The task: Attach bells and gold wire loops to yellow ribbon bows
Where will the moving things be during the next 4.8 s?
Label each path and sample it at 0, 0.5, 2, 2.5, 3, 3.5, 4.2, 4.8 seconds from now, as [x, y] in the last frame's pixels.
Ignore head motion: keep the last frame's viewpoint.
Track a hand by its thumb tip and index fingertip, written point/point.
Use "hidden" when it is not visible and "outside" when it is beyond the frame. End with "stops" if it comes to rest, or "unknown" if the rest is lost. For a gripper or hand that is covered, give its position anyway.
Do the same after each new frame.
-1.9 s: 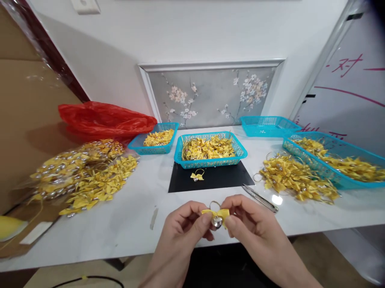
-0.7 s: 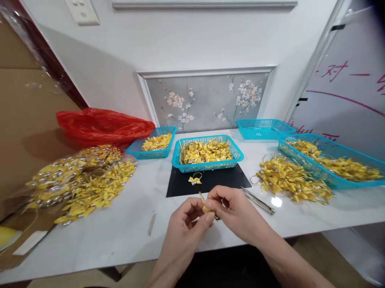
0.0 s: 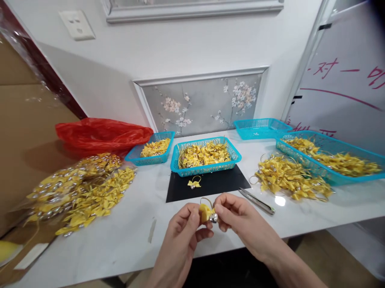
yellow ribbon bow with bell and gold loop: [208, 214] [207, 215] [211, 227] [214, 230] [205, 231] [159, 214] hidden hidden
left hand: [204, 206]/[207, 217] [223, 221]/[221, 226] [208, 211]/[207, 229] [210, 215]/[212, 232] [195, 216]/[199, 233] [155, 218]/[156, 217] [103, 229]/[100, 223] [94, 224]/[94, 215]
right hand: [213, 204]/[219, 217] [212, 206]/[219, 221] [216, 216]/[220, 226] [214, 213]/[220, 224] [209, 216]/[208, 220] [209, 221]/[210, 230] [206, 223]/[208, 234] [200, 159]/[200, 157]

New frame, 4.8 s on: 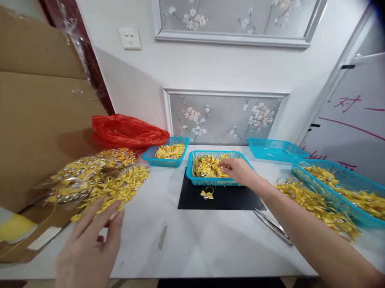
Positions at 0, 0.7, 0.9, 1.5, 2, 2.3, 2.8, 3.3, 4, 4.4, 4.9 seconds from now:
yellow ribbon bow with bell and gold loop: hidden [224, 179] [229, 201] [233, 224] [234, 228] [243, 209] [236, 199] [242, 198] [253, 203] [248, 207] [255, 208]
left hand: [118, 212]/[118, 203] [203, 215]/[205, 207] [223, 212]/[223, 202] [240, 228]/[235, 218] [228, 225]/[236, 225] [227, 199]/[228, 204] [236, 194]/[237, 210] [242, 189]/[242, 206] [255, 204]/[252, 211] [253, 208]/[248, 216] [258, 211]/[249, 223]
right hand: [219, 168]/[219, 166] [223, 166]/[223, 176] [230, 184]/[228, 195] [252, 212]/[247, 208] [245, 222]/[243, 232] [251, 205]/[246, 209] [248, 207]/[235, 208] [259, 201]/[254, 197] [258, 203]/[251, 209] [251, 206]/[247, 212] [256, 197]/[253, 208]

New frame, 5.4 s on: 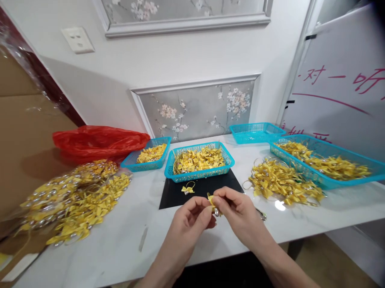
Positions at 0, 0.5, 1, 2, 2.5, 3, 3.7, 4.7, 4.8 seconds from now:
yellow ribbon bow with bell and gold loop: [214, 206] [210, 199] [209, 218] [209, 213] [204, 214] [206, 222] [207, 223] [213, 219] [212, 218]
left hand: [215, 206]/[216, 208] [212, 200]/[206, 215] [212, 209]/[207, 211] [211, 208]/[209, 215] [205, 205]/[202, 214] [203, 200]/[207, 214] [205, 208]/[205, 226] [211, 216]/[207, 213] [210, 216]/[209, 215]
right hand: [212, 199]/[213, 206] [210, 189]/[209, 199] [203, 205]/[205, 210] [211, 205]/[214, 216] [213, 205]/[214, 218] [208, 210]/[216, 221] [209, 209]/[214, 225] [208, 203]/[212, 220] [207, 202]/[211, 219]

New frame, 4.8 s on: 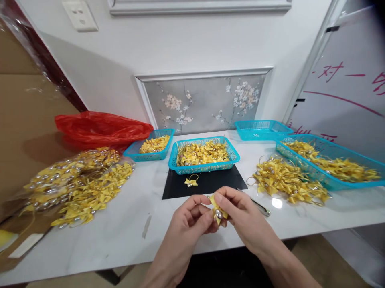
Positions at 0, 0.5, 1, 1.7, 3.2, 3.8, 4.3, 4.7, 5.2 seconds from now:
yellow ribbon bow with bell and gold loop: [218, 210] [214, 210] [217, 211] [211, 222] [209, 226] [207, 220] [205, 223] [202, 222] [205, 227]
left hand: [216, 208]/[214, 206] [215, 202]/[215, 219] [218, 208]/[212, 222] [212, 212]/[206, 220] [207, 218]/[204, 225] [206, 213]/[205, 219] [217, 224]/[211, 222] [207, 221]/[201, 217] [204, 217]/[204, 215]
right hand: [213, 194]/[217, 211] [212, 193]/[218, 214] [214, 196]/[217, 209] [207, 199]/[208, 213] [218, 217]/[216, 232] [214, 212]/[211, 216] [209, 210]/[214, 226] [208, 209]/[207, 219] [207, 207]/[209, 215]

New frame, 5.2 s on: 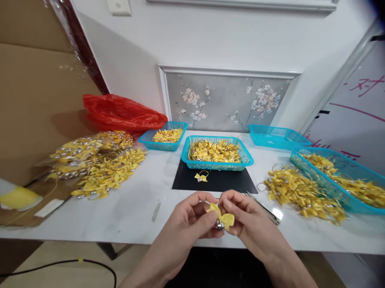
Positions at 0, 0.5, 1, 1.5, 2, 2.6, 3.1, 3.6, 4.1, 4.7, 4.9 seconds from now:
yellow ribbon bow with bell and gold loop: [221, 218] [219, 217] [209, 208] [213, 202] [209, 203] [209, 202] [209, 202] [206, 202] [209, 209] [224, 206] [261, 191]
left hand: [222, 208]/[220, 206] [190, 186]/[214, 206] [187, 181]/[202, 191] [210, 193]/[206, 204] [210, 200]/[206, 212] [209, 206]/[206, 216] [207, 216]/[211, 211] [207, 208]/[208, 209] [197, 197]/[203, 204] [209, 194]/[215, 202] [217, 191]/[218, 197]
right hand: [224, 199]/[224, 208] [216, 200]/[216, 207] [213, 203]/[219, 216] [215, 195]/[219, 206] [210, 194]/[216, 207] [214, 194]/[216, 205] [214, 196]/[217, 206] [212, 198]/[212, 210] [215, 202]/[218, 215] [230, 197]/[231, 209] [270, 186]/[270, 201]

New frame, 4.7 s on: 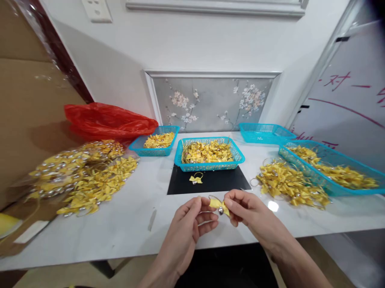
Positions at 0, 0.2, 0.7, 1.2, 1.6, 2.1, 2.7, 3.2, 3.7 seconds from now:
yellow ribbon bow with bell and gold loop: [220, 207] [253, 188] hidden hidden hidden hidden hidden hidden hidden
yellow ribbon bow with bell and gold loop: hidden hidden hidden hidden hidden [221, 177] [214, 201] [210, 201] [215, 199]
left hand: [204, 197]/[210, 204] [211, 193]/[213, 198] [216, 197]/[215, 200] [210, 194]/[211, 200] [198, 198]/[200, 205] [206, 193]/[209, 196] [208, 196]/[206, 199] [193, 192]/[196, 191] [194, 191]/[199, 191]
right hand: [224, 198]/[227, 209] [260, 183]/[262, 196] [291, 163]/[291, 159] [223, 151]/[222, 148] [208, 149]/[207, 146] [220, 176]/[220, 175] [219, 199]/[215, 192] [217, 199]/[215, 195] [221, 193]/[219, 191]

